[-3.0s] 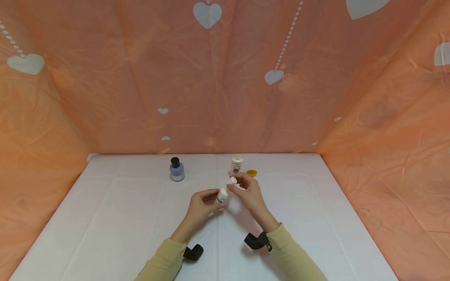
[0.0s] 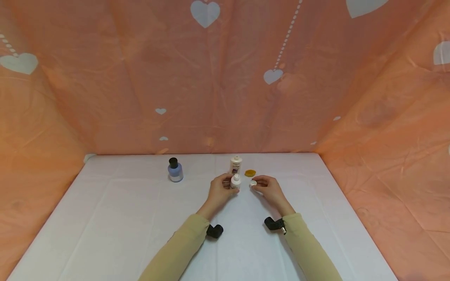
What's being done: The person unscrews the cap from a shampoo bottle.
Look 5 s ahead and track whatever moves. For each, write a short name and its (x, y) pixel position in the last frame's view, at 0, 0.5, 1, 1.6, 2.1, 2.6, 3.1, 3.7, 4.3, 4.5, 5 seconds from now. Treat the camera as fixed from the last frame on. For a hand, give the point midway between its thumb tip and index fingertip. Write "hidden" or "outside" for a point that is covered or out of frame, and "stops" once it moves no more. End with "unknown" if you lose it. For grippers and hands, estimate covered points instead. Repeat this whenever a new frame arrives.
left hand: (234, 184) (235, 182) (231, 184) (218, 192) (202, 194) (183, 195) (164, 185) (163, 174) (170, 170) (172, 170) (175, 171)
right hand: (249, 184) (249, 184) (251, 184) (255, 186) (237, 190) (211, 192) (197, 182) (187, 173) (179, 164) (176, 162) (175, 164)

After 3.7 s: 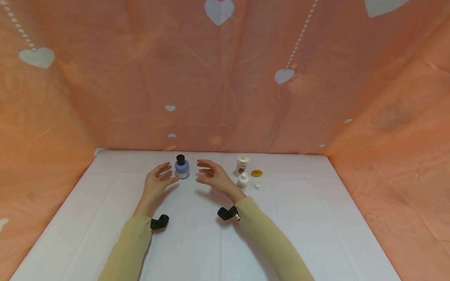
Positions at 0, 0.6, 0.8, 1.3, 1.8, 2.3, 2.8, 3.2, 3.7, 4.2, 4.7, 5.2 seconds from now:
blue shampoo bottle: (182, 169) (183, 169) (182, 168) (184, 170) (189, 173) (196, 178) (204, 187) (211, 195) (217, 201) stops
black bottle cap: (181, 159) (181, 159) (181, 159) (183, 161) (190, 166) (198, 171) (207, 180) (217, 188) (224, 194) (227, 190) stops
left hand: (170, 171) (177, 167) (180, 167) (182, 168) (189, 173) (195, 178) (204, 186) (209, 195) (217, 201) (219, 199) stops
right hand: (194, 170) (186, 161) (184, 160) (182, 162) (188, 165) (195, 171) (204, 182) (213, 189) (220, 193) (224, 191) stops

